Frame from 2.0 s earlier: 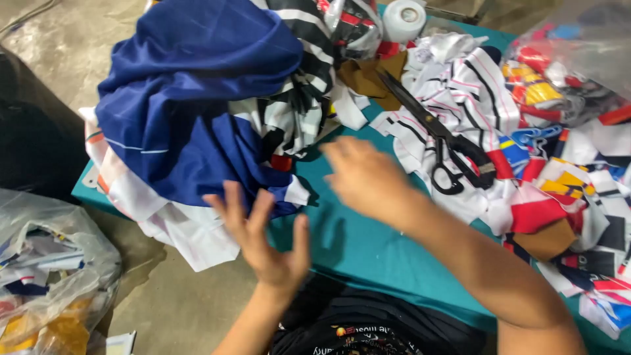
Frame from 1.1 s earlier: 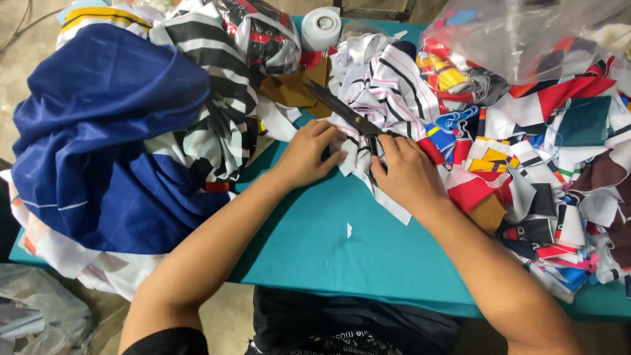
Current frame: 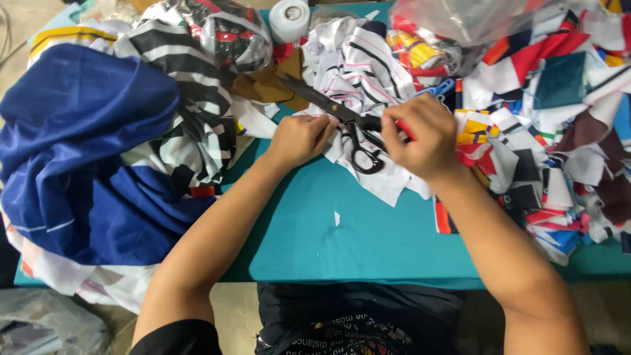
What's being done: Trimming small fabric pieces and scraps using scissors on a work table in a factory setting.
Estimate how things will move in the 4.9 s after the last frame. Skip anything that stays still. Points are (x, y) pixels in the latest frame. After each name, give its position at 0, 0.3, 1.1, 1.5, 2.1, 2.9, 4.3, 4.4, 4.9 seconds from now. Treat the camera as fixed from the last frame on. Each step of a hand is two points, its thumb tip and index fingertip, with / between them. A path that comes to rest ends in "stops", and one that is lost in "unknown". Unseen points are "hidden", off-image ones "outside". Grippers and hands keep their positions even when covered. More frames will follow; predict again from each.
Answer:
black fabric strip with white backing: hidden hidden hidden (490, 149) (478, 152) (405, 122) (314, 112) (316, 114) (317, 125)
red and white fabric scrap: (473, 160) (473, 160) (473, 160) (473, 160) (473, 160) (473, 160) hidden hidden (436, 169)
yellow and white scrap with purple stripe: (473, 128) (473, 128) (473, 128) (473, 128) (473, 121) (458, 121) (448, 133) stops
left hand: (334, 125)/(319, 136) (334, 124)/(319, 136) (483, 162)/(489, 137) (472, 150)/(472, 146) (461, 143)/(459, 151) (356, 124)/(364, 113) (306, 124)/(309, 116) (307, 126)/(316, 102) (313, 125)/(313, 106)
right hand: (385, 113)/(384, 118) (454, 124)/(456, 121) (522, 106)/(513, 110) (517, 108)/(512, 112) (506, 114)/(504, 116) (449, 139)/(457, 115) (367, 108)/(353, 102) (368, 116)/(361, 106) (424, 179)/(422, 155)

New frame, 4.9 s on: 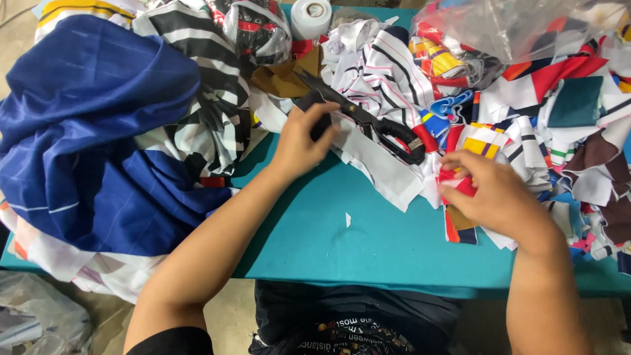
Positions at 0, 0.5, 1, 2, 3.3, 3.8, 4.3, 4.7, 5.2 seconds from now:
black fabric strip with white backing: (340, 128) (338, 129) (339, 135) (346, 129) (371, 157) (402, 127) (396, 146) (362, 126) (344, 139)
red and white fabric scrap: (456, 181) (498, 146) (442, 152) (452, 171) stops
small brown fabric scrap: (460, 215) (485, 180) (450, 215) stops
left hand: (336, 128)/(338, 109) (323, 115)/(321, 112) (337, 125)/(341, 115) (334, 139)/(351, 92) (350, 147)/(336, 159) (359, 153)/(381, 159) (394, 196)/(420, 199) (339, 103)/(340, 93) (314, 99)/(315, 126)
right hand: (443, 191)/(441, 166) (507, 146)/(515, 136) (439, 150)/(432, 131) (358, 137)/(353, 136) (370, 161)/(371, 182) (412, 108)/(399, 117) (432, 103)/(399, 116) (373, 142)/(361, 146) (351, 155)/(339, 150)

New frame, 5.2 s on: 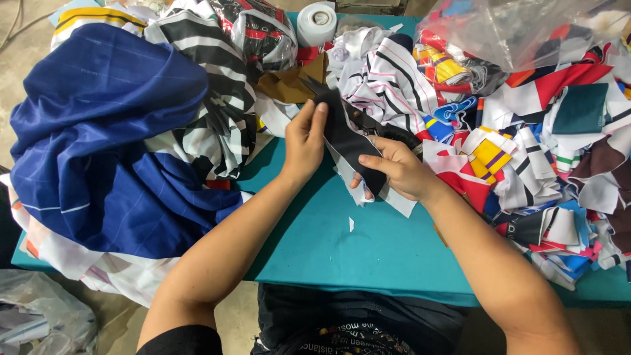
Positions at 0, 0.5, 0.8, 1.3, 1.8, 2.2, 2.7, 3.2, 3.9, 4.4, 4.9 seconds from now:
black fabric strip with white backing: (350, 143) (345, 135) (336, 127) (342, 139) (349, 140) (361, 150) (356, 141) (356, 138) (350, 139) (354, 146) (356, 149)
left hand: (320, 104)/(321, 130) (335, 119)/(328, 135) (316, 111)/(318, 91) (317, 99)/(309, 97) (344, 117)/(328, 94) (362, 137)/(363, 133) (344, 124)/(347, 122) (343, 123)/(347, 121) (332, 115)/(337, 114) (341, 124)/(339, 117) (345, 134)/(347, 133)
right hand: (357, 159)/(344, 153) (348, 158)/(350, 173) (347, 161)/(350, 162) (356, 153)/(356, 157) (364, 141)/(359, 149) (363, 135)/(356, 148) (357, 147)/(364, 155) (362, 141)/(360, 143) (357, 151)/(362, 148) (362, 148)/(364, 146) (364, 145)/(367, 140)

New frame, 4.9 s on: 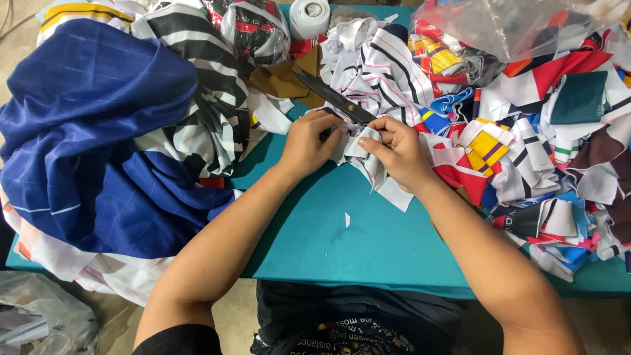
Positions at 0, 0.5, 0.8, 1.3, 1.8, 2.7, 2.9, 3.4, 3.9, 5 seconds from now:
black fabric strip with white backing: (353, 144) (367, 152) (370, 152) (346, 141) (357, 149) (373, 149) (375, 149) (365, 157) stops
left hand: (342, 128)/(343, 127) (353, 139)/(360, 145) (358, 152)/(367, 138) (325, 118)/(333, 111) (337, 132)/(349, 127) (346, 142)/(362, 137) (346, 130)/(359, 124) (354, 136)/(364, 121) (356, 131)/(363, 126) (366, 134)/(365, 112)
right hand: (360, 139)/(364, 134) (367, 134)/(372, 129) (370, 134)/(373, 128) (357, 157)/(354, 148) (374, 165)/(362, 147) (384, 129)/(378, 130) (379, 131)/(376, 135) (370, 131)/(370, 136) (371, 134)/(373, 136) (377, 128)/(377, 133)

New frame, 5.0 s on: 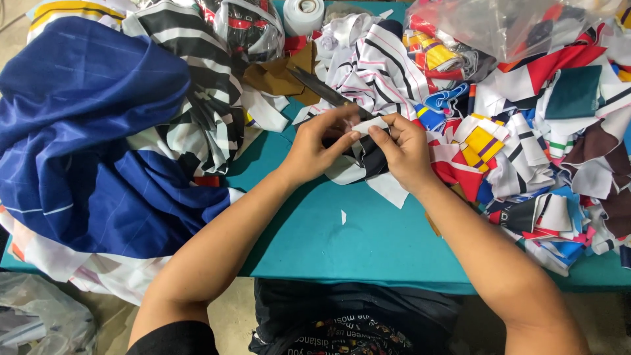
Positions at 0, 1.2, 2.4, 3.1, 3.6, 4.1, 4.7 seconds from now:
left hand: (361, 133)/(360, 110) (323, 107)/(333, 101) (349, 128)/(352, 126) (348, 125)/(353, 122) (355, 130)/(359, 122) (352, 124)/(358, 117) (358, 136)/(359, 132)

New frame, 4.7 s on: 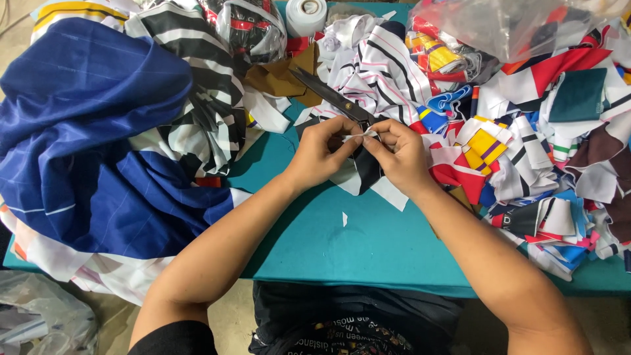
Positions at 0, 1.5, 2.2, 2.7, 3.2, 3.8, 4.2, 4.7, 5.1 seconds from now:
black fabric strip with white backing: (365, 160) (342, 113) (365, 108) (374, 113) (374, 113) (378, 137) (335, 142) (316, 148) (314, 147)
left hand: (361, 138)/(362, 134) (261, 73)/(269, 76) (279, 94)/(279, 77) (289, 109)/(300, 108) (293, 113)/(300, 108) (307, 134)/(315, 132) (310, 138)/(311, 125) (314, 135)/(316, 130) (316, 140)/(318, 131)
right hand: (365, 136)/(367, 133) (420, 138)/(426, 133) (448, 112)/(447, 103) (453, 108)/(453, 101) (455, 105)/(457, 100) (440, 102)/(443, 100) (348, 120)/(349, 110) (320, 137)/(319, 131) (332, 157)/(324, 155)

